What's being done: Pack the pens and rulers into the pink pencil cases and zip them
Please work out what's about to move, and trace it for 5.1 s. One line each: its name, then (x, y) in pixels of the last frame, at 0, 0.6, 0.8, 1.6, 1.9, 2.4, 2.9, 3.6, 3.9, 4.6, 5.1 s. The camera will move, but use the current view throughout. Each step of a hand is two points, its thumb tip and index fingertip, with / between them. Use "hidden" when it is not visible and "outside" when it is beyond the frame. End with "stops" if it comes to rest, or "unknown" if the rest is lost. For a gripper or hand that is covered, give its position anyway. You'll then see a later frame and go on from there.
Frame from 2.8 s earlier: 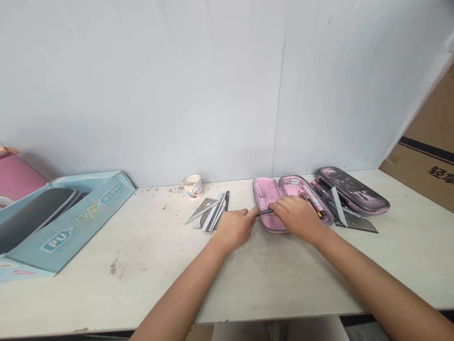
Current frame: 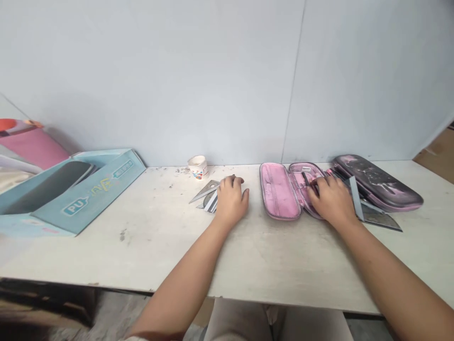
black pen: (233, 180) (251, 175) (270, 189) (312, 184) (310, 183) (314, 193) stops
large gray set square: (206, 191) (206, 191) (206, 191) (206, 191) (213, 187) (217, 192) (215, 190) (208, 193) (206, 193) (228, 169) (275, 184)
left hand: (247, 192)/(243, 184) (247, 191)/(249, 196) (268, 205)/(272, 208) (260, 198)/(261, 195) (211, 186)/(212, 184) (201, 200)/(194, 198) (199, 200)/(195, 198) (202, 193)/(206, 195) (198, 188)/(203, 193) (232, 193)/(235, 172) (280, 195)/(282, 184)
right hand: (309, 189)/(314, 184) (267, 192)/(268, 192) (270, 194)/(271, 197) (314, 186)/(321, 185) (310, 186)/(314, 186) (218, 193)/(226, 191) (212, 191)/(220, 189) (202, 198)/(210, 199) (201, 204)/(207, 201) (236, 179)/(232, 171) (283, 192)/(280, 182)

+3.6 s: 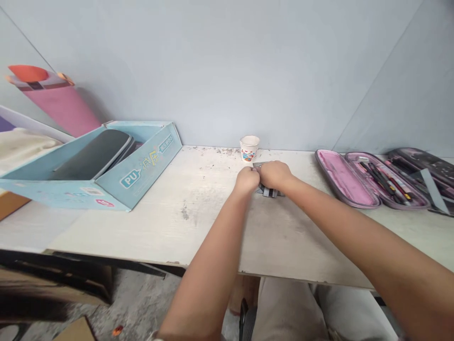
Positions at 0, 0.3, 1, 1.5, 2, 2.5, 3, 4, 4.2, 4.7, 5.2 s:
large gray set square: (258, 171) (259, 170) (306, 142) (344, 164) (345, 169) (351, 172) (351, 172) (351, 172) (351, 172) (351, 172) hidden
gray straight ruler: (268, 191) (268, 191) (268, 191) (268, 191) (268, 191) (266, 176) (281, 169) (351, 173) (340, 174) (348, 170) (348, 170)
gray protractor: (270, 182) (270, 182) (270, 182) (270, 182) (270, 182) (270, 182) (270, 182) (270, 182) (270, 182) (276, 187) (360, 149)
left hand: (259, 169)/(261, 172) (258, 163)/(262, 169) (314, 167)/(315, 146) (349, 176)/(345, 166) (333, 175)/(326, 163) (269, 177)/(252, 174) (276, 165)/(272, 168) (349, 171)/(344, 167) (308, 170)/(303, 166) (268, 178)/(251, 180) (337, 173)/(328, 162)
right hand: (257, 174)/(261, 177) (258, 181)/(259, 179) (308, 154)/(300, 147) (348, 173)/(339, 165) (344, 175)/(341, 167) (298, 182)/(292, 175) (289, 181)/(283, 175) (345, 173)/(337, 168) (343, 173)/(337, 169) (269, 200)/(273, 189) (334, 170)/(325, 163)

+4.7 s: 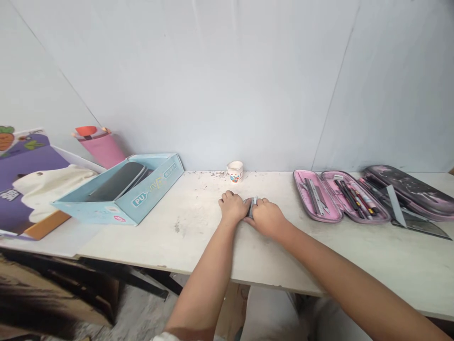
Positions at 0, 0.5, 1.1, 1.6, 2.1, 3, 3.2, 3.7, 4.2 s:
gray protractor: (250, 206) (295, 177) (338, 188) (328, 198) (328, 198) (328, 198) (328, 198) hidden hidden
small gray set square: (254, 205) (254, 205) (254, 205) (257, 205) (264, 190) (304, 207) (304, 207) hidden hidden
pink and gray pencil case: (337, 196) (337, 196) (337, 196) (337, 196) (337, 196) (305, 201) (285, 210) (290, 193) (280, 183)
left hand: (249, 197)/(238, 200) (292, 194)/(290, 184) (311, 199)/(308, 191) (263, 212)/(247, 202) (273, 188)/(268, 197) (287, 217)/(293, 212) (283, 237)/(289, 231) (312, 205)/(307, 175) (293, 167)/(277, 172)
right hand: (245, 217)/(253, 208) (295, 191)/(291, 184) (318, 200)/(315, 193) (305, 205)/(299, 200) (264, 206)/(262, 199) (322, 188)/(317, 182) (321, 189)/(320, 192) (326, 179)/(319, 183) (305, 197)/(303, 189)

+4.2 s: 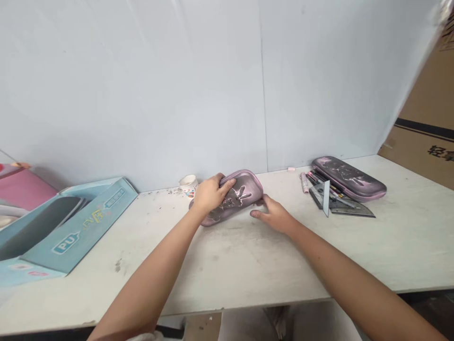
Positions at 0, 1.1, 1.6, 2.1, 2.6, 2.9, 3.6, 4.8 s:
pink and gray pencil case: (231, 198) (249, 214) (245, 214) (245, 213) (290, 192) (329, 186) (300, 179) (153, 226)
left hand: (235, 181)/(227, 186) (273, 208)/(255, 200) (256, 201)/(257, 200) unknown
right hand: (253, 209)/(254, 200) (274, 189)/(278, 194) (254, 193)/(256, 191) (252, 197)/(258, 198) (281, 188)/(283, 150) (340, 173)/(342, 145) (311, 198)/(311, 181) (198, 218)/(198, 219)

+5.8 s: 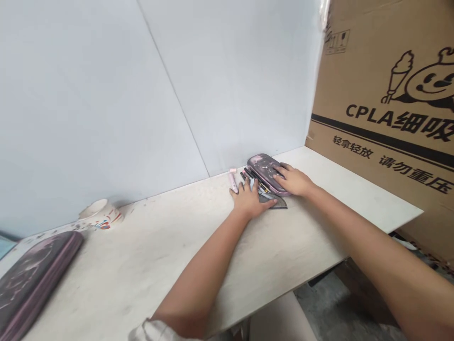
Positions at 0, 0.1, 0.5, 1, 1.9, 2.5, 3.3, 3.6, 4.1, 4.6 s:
pink and gray pencil case: (270, 173) (266, 177) (230, 195) (195, 222) (143, 225) (140, 234) (141, 234) (139, 235) (146, 232) (131, 221)
bunch of pens and rulers: (260, 191) (257, 194) (225, 211) (187, 238) (179, 252) stops
chunky pale pink pen: (233, 183) (227, 187) (190, 204) (148, 223) hidden hidden hidden hidden hidden hidden
left hand: (274, 202)/(257, 180) (269, 205)/(253, 182) (233, 228)/(222, 199) (190, 241)/(188, 219) (155, 237)/(153, 215) (156, 240)/(166, 221) (155, 240)/(167, 221) (155, 239)/(165, 221) (156, 238)/(163, 217) (126, 240)/(119, 221)
right hand: (273, 177)/(273, 167) (269, 179)/(269, 169) (235, 199)/(239, 185) (201, 223)/(207, 206) (189, 234)/(199, 223) (195, 231)/(202, 228) (202, 231)/(205, 229) (198, 230)/(203, 227) (216, 219)/(215, 221) (196, 216)/(197, 223)

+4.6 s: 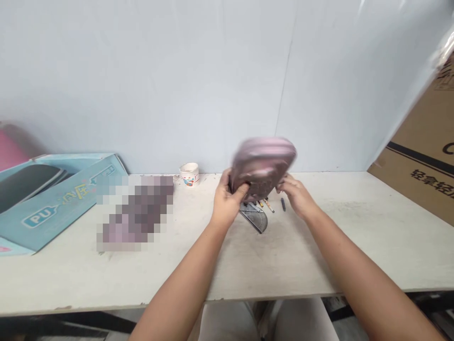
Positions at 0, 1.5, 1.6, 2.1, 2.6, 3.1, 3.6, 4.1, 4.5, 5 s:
pink and gray pencil case: (261, 169) (250, 191) (251, 190) (319, 186) (346, 193) (349, 197) stops
chunky pale pink pen: hidden (220, 183) (220, 183) (220, 183) (220, 183) (220, 183) (215, 181) (269, 196) (332, 208) outside
left hand: (245, 183)/(239, 168) (246, 182)/(238, 180) (252, 184)/(237, 180) (298, 182)/(294, 178) (323, 198)/(316, 180) (314, 202)/(311, 198) (221, 185)/(217, 188) (273, 188)/(274, 204) (346, 181)/(348, 198) outside
right hand: (281, 188)/(280, 193) (263, 192)/(264, 189) (262, 199)/(263, 192) (356, 191)/(344, 185) (375, 196)/(367, 187) (346, 209)/(338, 207) (287, 195)/(283, 196) (270, 174)/(263, 178) (343, 182)/(326, 179) outside

